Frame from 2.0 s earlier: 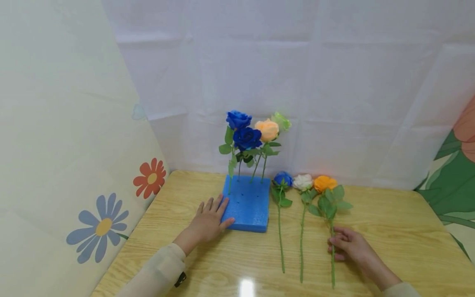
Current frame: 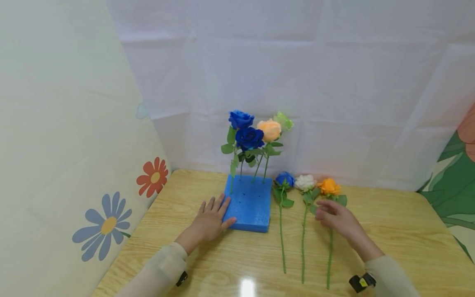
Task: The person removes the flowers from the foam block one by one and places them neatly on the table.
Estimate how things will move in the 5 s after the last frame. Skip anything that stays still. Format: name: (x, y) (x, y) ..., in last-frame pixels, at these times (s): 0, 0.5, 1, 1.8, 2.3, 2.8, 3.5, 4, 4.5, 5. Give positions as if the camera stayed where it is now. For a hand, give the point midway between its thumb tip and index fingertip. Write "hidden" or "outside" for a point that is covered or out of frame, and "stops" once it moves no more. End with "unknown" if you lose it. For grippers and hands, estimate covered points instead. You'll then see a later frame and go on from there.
peach rose: (269, 145) (269, 145) (269, 145) (269, 145) (269, 145) (269, 145) (268, 145) (271, 146) (277, 145) (291, 134)
right hand: (299, 205) (289, 195) (279, 187) (264, 175) (259, 168) (253, 166) (249, 166) (250, 166) (253, 162) (262, 157)

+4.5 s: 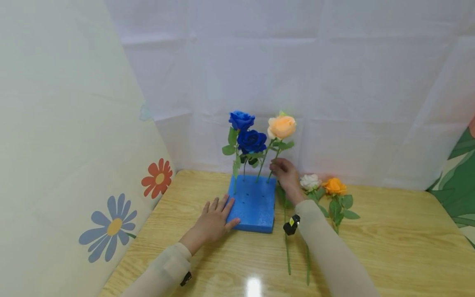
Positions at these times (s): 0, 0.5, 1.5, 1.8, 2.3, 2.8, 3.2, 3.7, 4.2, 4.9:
peach rose: (281, 144) (293, 134) (310, 152) (314, 159) (321, 167) (329, 174) (339, 180) (355, 189) (361, 196) (364, 203)
right hand: (256, 163) (265, 158) (286, 177) (292, 185) (301, 192) (310, 200) (320, 205) (335, 212) (343, 219) (348, 224)

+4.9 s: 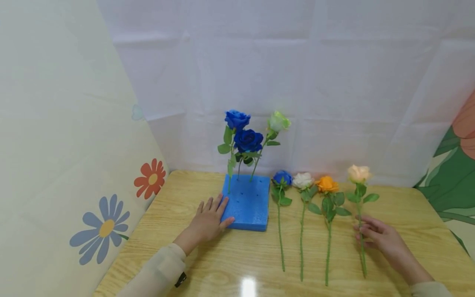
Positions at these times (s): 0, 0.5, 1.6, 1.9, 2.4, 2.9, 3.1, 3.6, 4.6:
peach rose: (359, 199) (353, 203) stops
right hand: (340, 221) (339, 223) (340, 218) (332, 210) (310, 196) (295, 185) (290, 182) (278, 175) (257, 161)

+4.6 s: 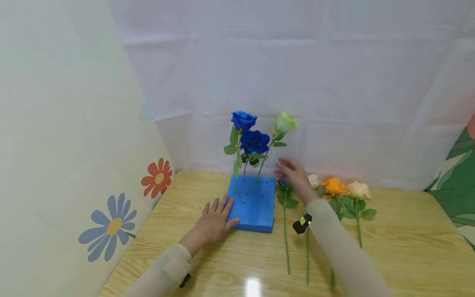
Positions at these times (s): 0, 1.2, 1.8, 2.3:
pale green rose: (275, 139) (274, 139) (281, 136) (288, 128)
right hand: (263, 161) (248, 156) (251, 153) (260, 149)

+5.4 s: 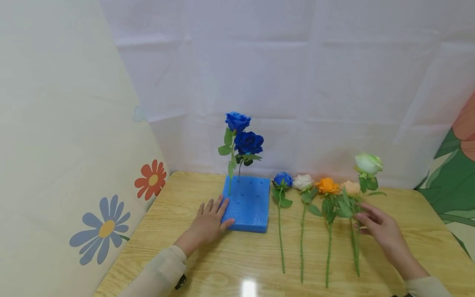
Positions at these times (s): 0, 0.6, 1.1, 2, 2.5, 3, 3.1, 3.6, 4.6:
pale green rose: (361, 190) (374, 198) (380, 205) (375, 211) (373, 211) stops
right hand: (340, 206) (353, 215) (360, 220) (363, 220) (360, 220) (359, 219) (359, 219) (350, 210) (308, 190)

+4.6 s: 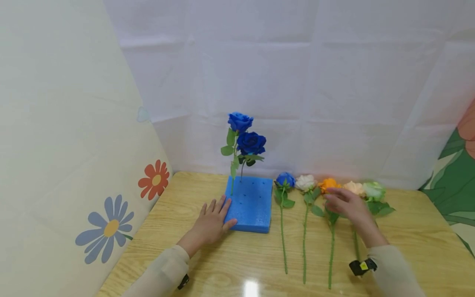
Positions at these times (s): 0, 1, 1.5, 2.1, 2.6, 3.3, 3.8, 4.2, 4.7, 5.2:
dark blue rose: (250, 152) (250, 152) (250, 152) (250, 152) (250, 152) (251, 153) (265, 140) (268, 128) (272, 129) (283, 136)
right hand: (310, 191) (273, 181) (256, 176) (240, 170) (230, 170) (224, 171) (232, 162) (239, 160) (249, 166) (260, 173)

